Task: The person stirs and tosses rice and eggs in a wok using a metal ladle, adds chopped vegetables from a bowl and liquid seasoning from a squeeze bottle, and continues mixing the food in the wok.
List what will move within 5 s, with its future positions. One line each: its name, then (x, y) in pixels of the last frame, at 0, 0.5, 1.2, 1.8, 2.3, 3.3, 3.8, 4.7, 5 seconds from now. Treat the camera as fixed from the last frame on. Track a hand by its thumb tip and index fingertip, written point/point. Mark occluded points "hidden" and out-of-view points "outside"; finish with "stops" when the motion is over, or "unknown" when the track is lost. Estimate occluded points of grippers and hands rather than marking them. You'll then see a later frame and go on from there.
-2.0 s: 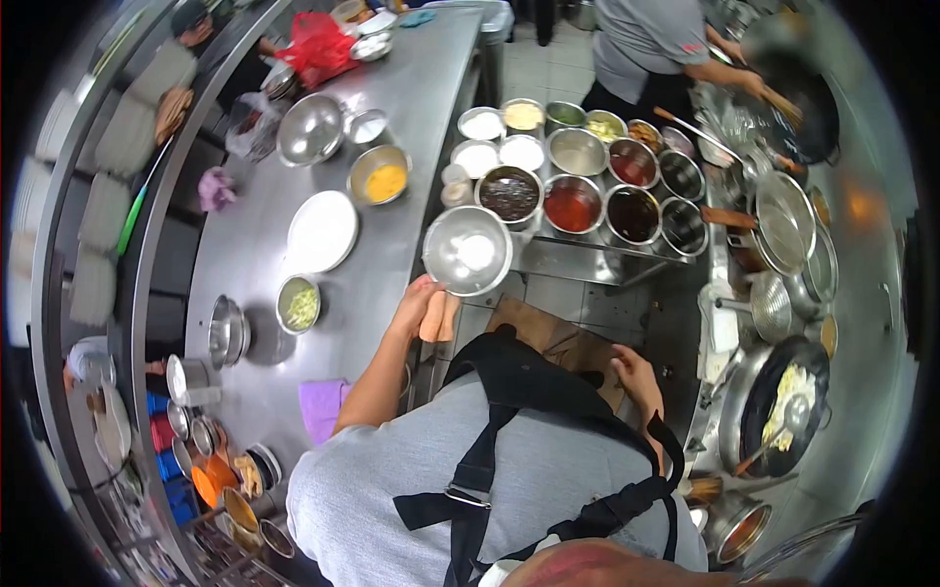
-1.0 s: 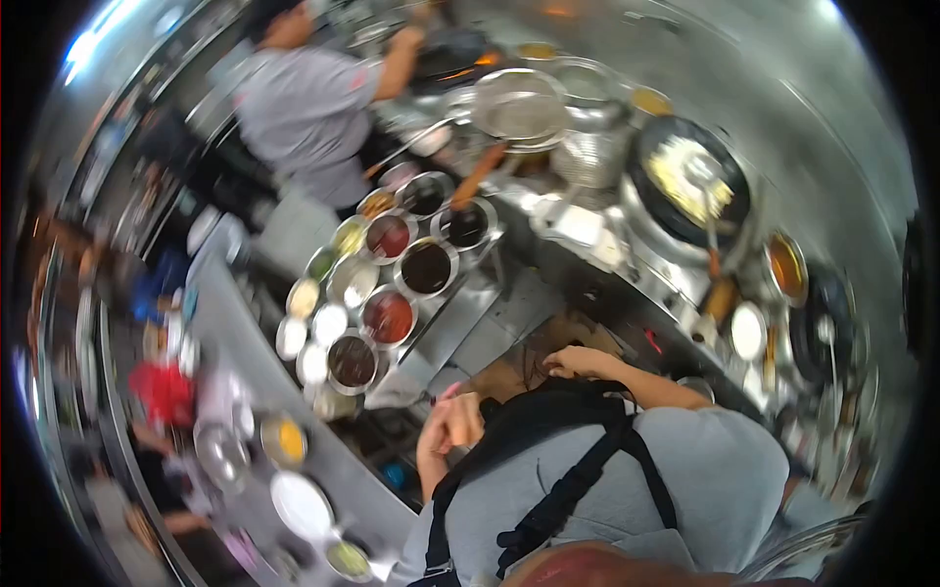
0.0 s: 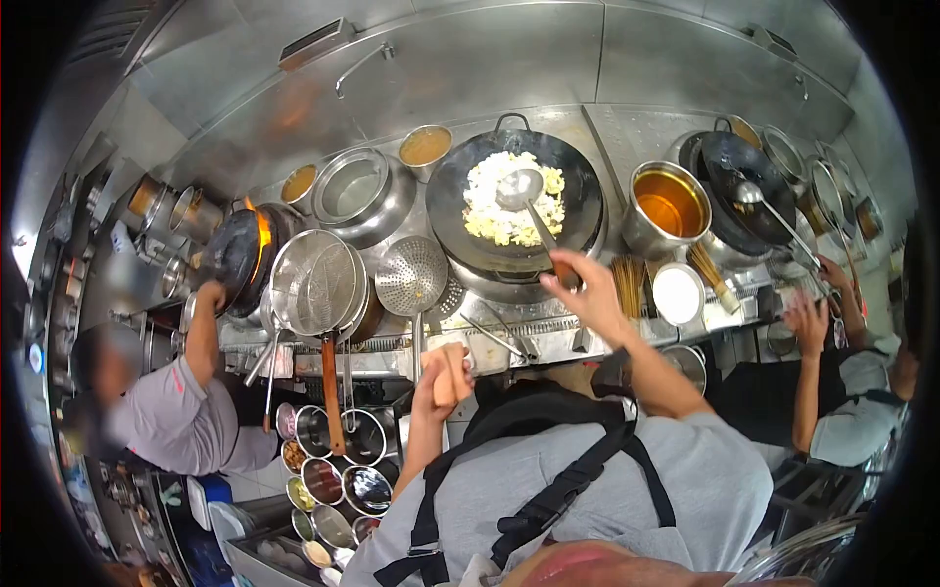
folded orange cloth: (448, 373) (452, 355) (511, 287) (495, 359) (499, 297) (506, 282) (505, 283) (498, 338) (499, 334)
black wok: (514, 198) (514, 198) (512, 203) (512, 238) (506, 214) (510, 202) (514, 202) (511, 229) (512, 225)
metal ladle with wooden handle: (538, 223) (494, 155) (527, 170) (533, 145) (511, 186) (505, 167) (523, 148) (546, 158) (540, 157)
left hand: (429, 359)/(464, 350) (452, 346)/(468, 342) (514, 268)/(513, 269) (501, 347)/(507, 349) (500, 274)/(505, 281) (505, 265)/(508, 268) (508, 270)/(508, 267) (501, 323)/(509, 330) (496, 317)/(507, 323)
right hand: (554, 277)/(560, 260) (447, 81)/(476, 108) (527, 105)/(547, 130) (520, 28)/(529, 59) (473, 72)/(494, 97) (482, 103)/(502, 122) (495, 73)/(517, 93) outside/(540, 37) (558, 68)/(562, 98)

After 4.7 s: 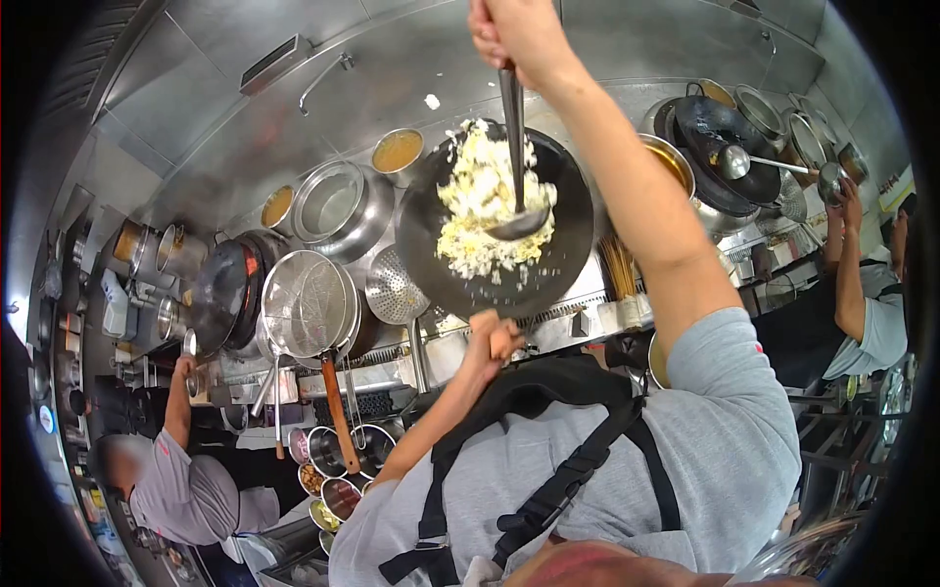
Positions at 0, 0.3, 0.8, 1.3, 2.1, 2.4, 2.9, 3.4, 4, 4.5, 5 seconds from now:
folded orange cloth: (495, 335) (495, 330) (489, 278) (485, 278) (496, 323) (490, 317) (493, 315) (484, 277) (485, 282) (485, 281) (483, 289)
black wok: (493, 222) (495, 219) (489, 192) (492, 193) (492, 218) (493, 216) (490, 213) (492, 190) (493, 194) (493, 194) (517, 206)
metal ladle with wooden handle: (515, 147) (511, 146) (512, 158) (505, 148) (507, 145) (492, 158) (497, 149) (520, 124) (508, 138) (525, 229) (551, 276)
left hand: (496, 319)/(505, 325) (490, 313)/(502, 317) (487, 262)/(486, 261) (485, 266)/(485, 264) (493, 301)/(497, 299) (485, 297)/(501, 306) (487, 295)/(502, 301) (485, 262)/(486, 264) (486, 264)/(487, 264) (487, 265)/(485, 262) (485, 266)/(484, 273)
right hand: outside/(490, 22) (516, 52)/(524, 82) (513, 74)/(518, 100) (480, 71)/(493, 94) (484, 27)/(497, 63) (475, 58)/(486, 82) (483, 60)/(495, 87) (512, 17)/(533, 48) (455, 60)/(475, 77) (545, 274)/(549, 267) (626, 401)/(628, 400)

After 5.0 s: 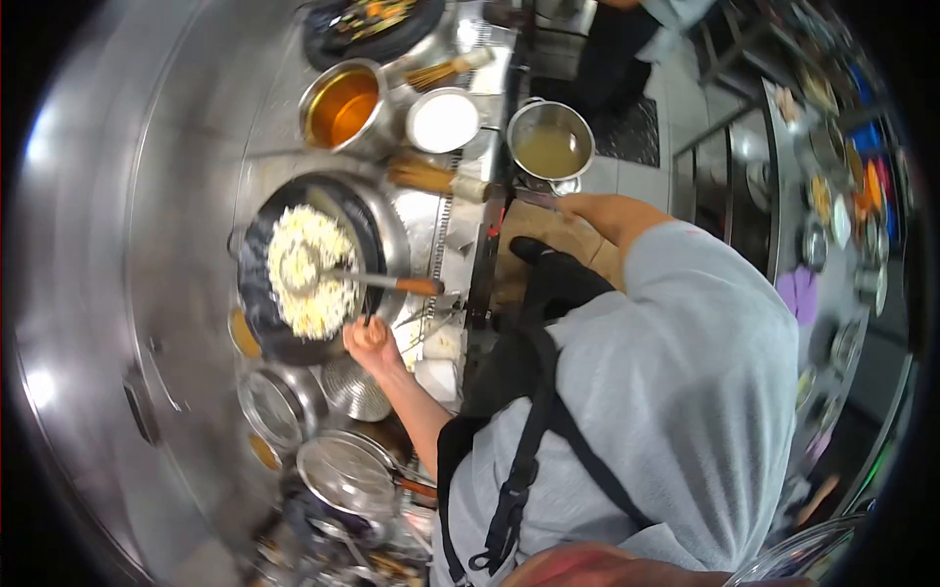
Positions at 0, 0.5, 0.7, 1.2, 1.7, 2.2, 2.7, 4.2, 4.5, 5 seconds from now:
folded orange cloth: (370, 335) (403, 355) (412, 366) (411, 359) (413, 363) (413, 361) (413, 357) (363, 325) stops
black wok: (305, 271) (320, 256) (321, 265) (312, 262) (310, 269) (309, 268) (309, 265) (261, 336) (267, 333) (254, 331)
metal ladle with wooden handle: (360, 277) (360, 277) (360, 277) (360, 277) (360, 277) (360, 277) (360, 277) (299, 306) (224, 322) (210, 254)
left hand: (349, 324)/(355, 328) (381, 346)/(385, 350) (388, 358)/(394, 361) (392, 353)/(400, 353) (395, 358)/(399, 360) (395, 355)/(400, 357) (393, 352)/(397, 354) (349, 317)/(350, 320) stops
right hand: (567, 220)/(568, 215) (501, 212)/(499, 211) (499, 208)/(497, 207) (497, 205)/(498, 204) (496, 216)/(504, 217) (496, 212)/(502, 215) (499, 211)/(504, 215) (301, 314)/(299, 309) (148, 340)/(169, 326) (137, 240)/(155, 232)

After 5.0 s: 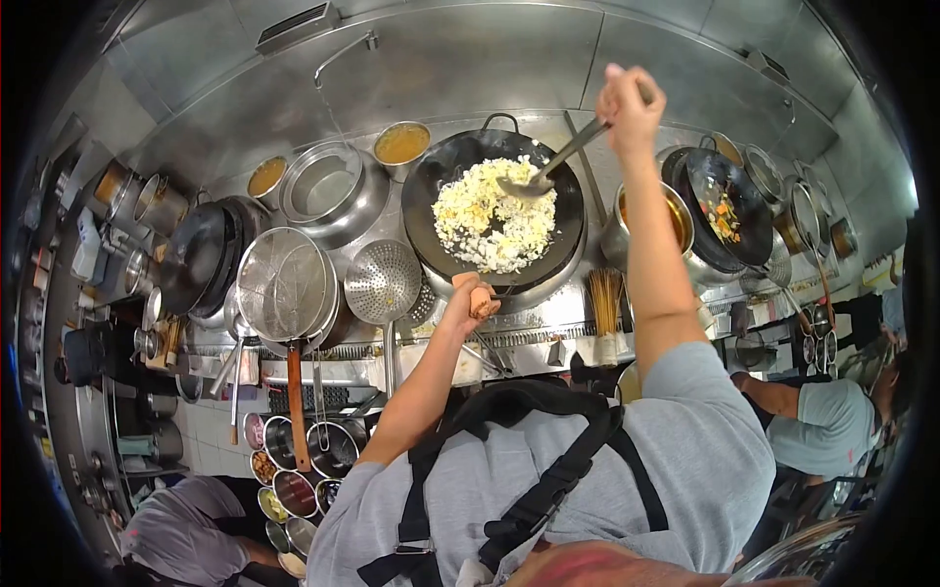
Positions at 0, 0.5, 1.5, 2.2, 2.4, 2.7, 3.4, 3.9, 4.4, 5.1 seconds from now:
folded orange cloth: (476, 295) (475, 294) (469, 365) (485, 307) (483, 295) (457, 356) (437, 359) (437, 353) (483, 305) (482, 315)
black wok: (491, 207) (491, 216) (497, 254) (485, 224) (475, 216) (468, 213) (468, 213) (468, 213) (485, 215) (495, 229)
metal ladle with wooden handle: (567, 151) (519, 181) (540, 156) (561, 165) (546, 162) (513, 154) (509, 156) (546, 172) (521, 176) (515, 196)
left hand: (477, 277)/(481, 283) (482, 284)/(482, 281) (475, 347)/(481, 355) (485, 294)/(490, 296) (484, 281)/(493, 288) (449, 330)/(469, 341) (440, 351)/(448, 347) (440, 348)/(443, 344) (483, 280)/(489, 285) (487, 305)/(492, 308)
right hand: (598, 73)/(608, 99) (535, 100)/(548, 127) (570, 48)/(573, 79) outside/(636, 39) (615, 40)/(624, 72) (526, 79)/(548, 105) (492, 74)/(511, 93) (524, 84)/(544, 105) (535, 108)/(551, 129) (496, 79)/(522, 108)

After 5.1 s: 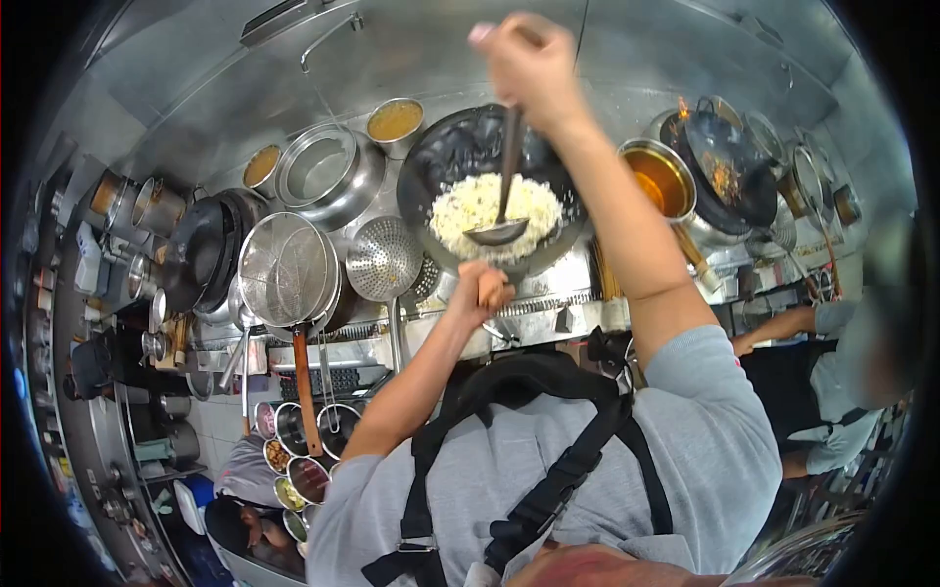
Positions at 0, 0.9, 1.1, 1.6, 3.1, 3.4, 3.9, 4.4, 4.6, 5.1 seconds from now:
folded orange cloth: (486, 283) (477, 335) (477, 292) (480, 277) (466, 330) (452, 330) (467, 305) (484, 263) (489, 264) (487, 277)
black wok: (492, 191) (490, 214) (491, 195) (491, 188) (472, 183) (472, 183) (472, 183) (484, 177) (485, 176) (497, 189)
metal ladle with wooden handle: (510, 156) (528, 120) (529, 140) (507, 162) (476, 158) (494, 141) (489, 157) (552, 116) (545, 121) (517, 165)
left hand: (491, 273)/(496, 275) (478, 321)/(487, 326) (480, 276)/(486, 281) (482, 259)/(488, 266) (466, 318)/(482, 318) (458, 324)/(463, 319) (471, 294)/(476, 291) (480, 239)/(490, 251) (493, 246)/(497, 248) (485, 253)/(493, 265)
right hand: (480, 36)/(509, 62) (559, 5)/(557, 41) (532, 3)/(538, 44) (496, 34)/(500, 71) (493, 94)/(512, 112) (489, 48)/(517, 68) (492, 93)/(512, 112) (598, 32)/(613, 54) (604, 50)/(613, 71) (508, 29)/(514, 78)

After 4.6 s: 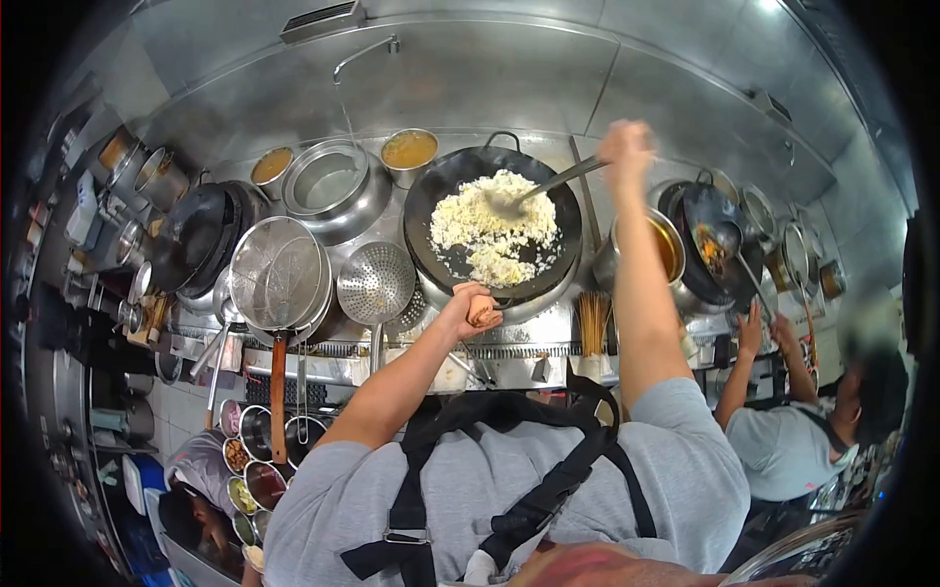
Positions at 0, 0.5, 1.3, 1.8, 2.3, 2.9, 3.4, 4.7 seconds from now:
folded orange cloth: (479, 305) (476, 318) (464, 343) (471, 323) (473, 314) (475, 303) (474, 303) (456, 380)
black wok: (492, 222) (503, 236) (513, 250) (514, 243) (494, 229) (477, 224) (482, 226) (495, 266)
metal ladle with wooden handle: (558, 179) (531, 219) (584, 200) (550, 215) (586, 179) (477, 205) (515, 188) (573, 177)
left hand: (486, 289)/(489, 292) (479, 295)/(485, 307) (469, 327)/(473, 336) (478, 305)/(484, 317) (476, 299)/(481, 301) (481, 294)/(480, 294) (478, 285)/(481, 290) (466, 360)/(472, 363)
right hand: (624, 121)/(629, 142) (548, 91)/(543, 137) (583, 59)/(601, 94) (537, 81)/(550, 110) (677, 36)/(695, 83) (503, 147)/(516, 168) (507, 121)/(525, 138) (620, 59)/(612, 96)

